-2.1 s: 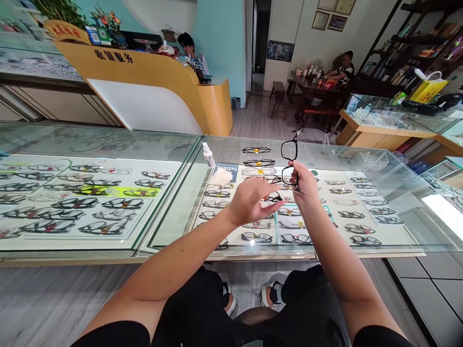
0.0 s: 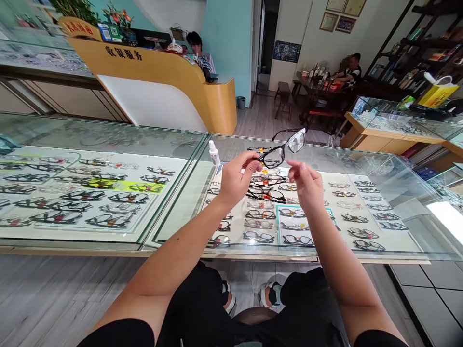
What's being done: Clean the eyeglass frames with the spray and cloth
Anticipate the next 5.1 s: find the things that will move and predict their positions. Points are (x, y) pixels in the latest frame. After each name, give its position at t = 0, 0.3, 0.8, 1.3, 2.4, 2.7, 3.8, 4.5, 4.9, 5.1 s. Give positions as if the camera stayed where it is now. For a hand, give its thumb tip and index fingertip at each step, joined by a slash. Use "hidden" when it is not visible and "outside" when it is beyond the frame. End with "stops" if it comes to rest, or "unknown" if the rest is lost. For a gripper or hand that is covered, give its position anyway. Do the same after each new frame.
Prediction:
black rectangular eyeglasses: (284, 147) (281, 144) (283, 163) (285, 155) hidden hidden (358, 126) (273, 159) (275, 163) (275, 163)
left hand: (258, 162)/(260, 159) (252, 157)/(253, 155) (251, 160)/(256, 158) (248, 145)/(253, 139) unknown
right hand: (302, 163)/(291, 164) (318, 156)/(315, 145) (317, 157)/(304, 156) (330, 146)/(312, 146) unknown

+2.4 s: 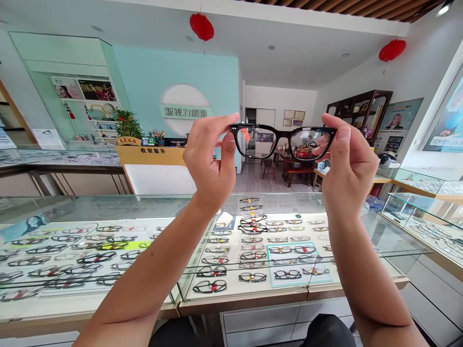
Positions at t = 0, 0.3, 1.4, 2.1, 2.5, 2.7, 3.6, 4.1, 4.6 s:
black rectangular eyeglasses: (283, 140) (286, 144) (262, 176) (255, 198) (255, 200) (256, 199) (254, 201) (253, 202) (251, 208)
left hand: (233, 142)/(240, 120) (240, 142)/(247, 124) (240, 172)/(242, 165) (242, 198)/(242, 196) (243, 200)/(244, 199) (243, 200)/(245, 199) (241, 199)/(244, 200) (243, 200)/(245, 202) (249, 205)/(251, 207)
right hand: (347, 134)/(322, 119) (347, 141)/(328, 131) (288, 173)/(286, 166) (268, 194)/(268, 191) (269, 195)/(268, 193) (269, 196)/(268, 195) (267, 198)/(263, 199) (266, 198)/(261, 202) (257, 213)/(256, 213)

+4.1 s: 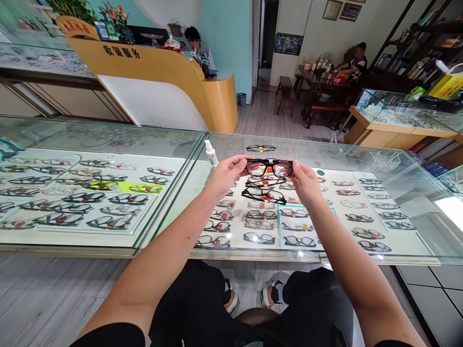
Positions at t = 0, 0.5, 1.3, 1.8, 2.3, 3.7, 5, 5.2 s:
black rectangular eyeglasses: (269, 167) (264, 177) (264, 180) (272, 174) (258, 151) stops
black round eyeglasses: (261, 147) (261, 147) (261, 147) (261, 147) (261, 147) hidden (267, 172) (264, 180)
left hand: (249, 158)/(254, 158) (259, 170)/(263, 170) (261, 173)/(264, 174) (246, 154)/(251, 164) (227, 145)/(233, 152) (227, 148)/(232, 155) (257, 173)/(259, 172) (265, 184)/(268, 179)
right hand: (293, 160)/(280, 161) (272, 184)/(270, 181) (269, 192)/(272, 195) (275, 185)/(277, 187) (265, 144)/(269, 151) (272, 125)/(269, 129) (284, 148)/(279, 166) (283, 157)/(279, 175)

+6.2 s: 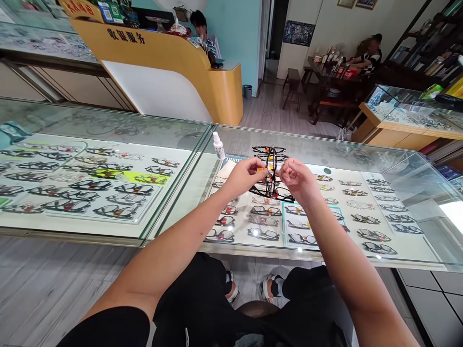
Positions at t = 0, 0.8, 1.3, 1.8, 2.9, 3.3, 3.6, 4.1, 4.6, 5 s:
black round eyeglasses: (271, 173) (274, 167) (277, 165) (289, 156) (273, 184) (272, 185) (278, 186) (299, 177) (310, 158) (307, 157)
left hand: (271, 174)/(264, 171) (275, 178)/(268, 173) (271, 172)/(266, 170) (257, 162)/(253, 162) (264, 171)/(268, 179) (262, 162)/(255, 173) (256, 160)/(247, 166) (232, 137)/(229, 139) unknown
right hand: (287, 162)/(287, 172) (275, 168)/(275, 170) (275, 167)/(277, 171) (287, 158)/(290, 164) (275, 185)/(278, 188) (273, 190)/(276, 189) (282, 188)/(285, 189) (299, 178)/(304, 180) (314, 155)/(313, 159) (315, 151)/(311, 160)

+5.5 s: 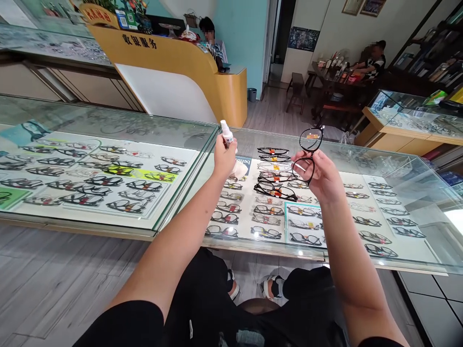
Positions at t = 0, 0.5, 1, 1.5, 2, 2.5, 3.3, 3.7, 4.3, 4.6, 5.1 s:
black round eyeglasses: (307, 154) (290, 164) (277, 173) (281, 169) (287, 162) (291, 160) (295, 159) stops
small white spray bottle: (228, 135) (250, 160) (259, 170) (263, 168) (272, 173) (254, 150) (222, 146) (224, 143) stops
cream cleaning cloth: (239, 170) (239, 170) (239, 170) (239, 170) (239, 170) (239, 170) (239, 170) (239, 170) (237, 174) (242, 171) (255, 161)
left hand: (238, 144)/(233, 138) (243, 140)/(251, 172) (265, 159)/(263, 177) (267, 158)/(263, 177) (279, 174)/(268, 185) (257, 150)/(254, 159) (228, 149)/(224, 147) (236, 151)/(242, 146) (239, 172)/(237, 171) (243, 162)/(237, 162) (248, 146)/(243, 147)
right hand: (312, 154)/(310, 161) (293, 164)/(296, 169) (277, 174)/(280, 178) (282, 169)/(285, 173) (289, 163)/(291, 167) (294, 161)/(296, 166) (298, 159)/(301, 164) stops

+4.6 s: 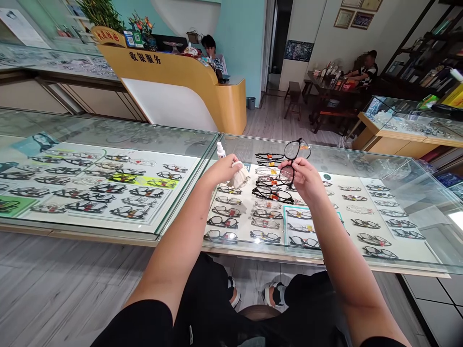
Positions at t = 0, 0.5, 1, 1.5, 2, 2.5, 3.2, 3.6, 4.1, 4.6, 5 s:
black round eyeglasses: (289, 162) (290, 163) (278, 174) (269, 180) (276, 176) (272, 176) (273, 176) (271, 176) stops
cream cleaning cloth: (239, 174) (247, 164) (260, 162) (260, 165) (268, 161) (265, 162) (264, 163) (263, 163) (262, 163) (264, 163) (268, 162)
left hand: (242, 167)/(237, 167) (245, 152)/(241, 153) (254, 152)/(251, 153) (263, 160)/(251, 164) (273, 169)/(262, 162) (272, 168)/(268, 171) (267, 164)/(267, 171) (273, 173)/(268, 171) (273, 171)/(267, 170) (273, 174)/(269, 171) (272, 167)/(268, 169)
right hand: (292, 163)/(295, 167) (291, 163)/(294, 168) (279, 173)/(283, 177) (270, 180)/(273, 185) (274, 176)/(276, 181) (271, 179)/(273, 183) (274, 176)/(275, 180) (271, 178)/(271, 182) (270, 179)/(269, 182) (271, 178)/(271, 181) (267, 181)/(264, 175)

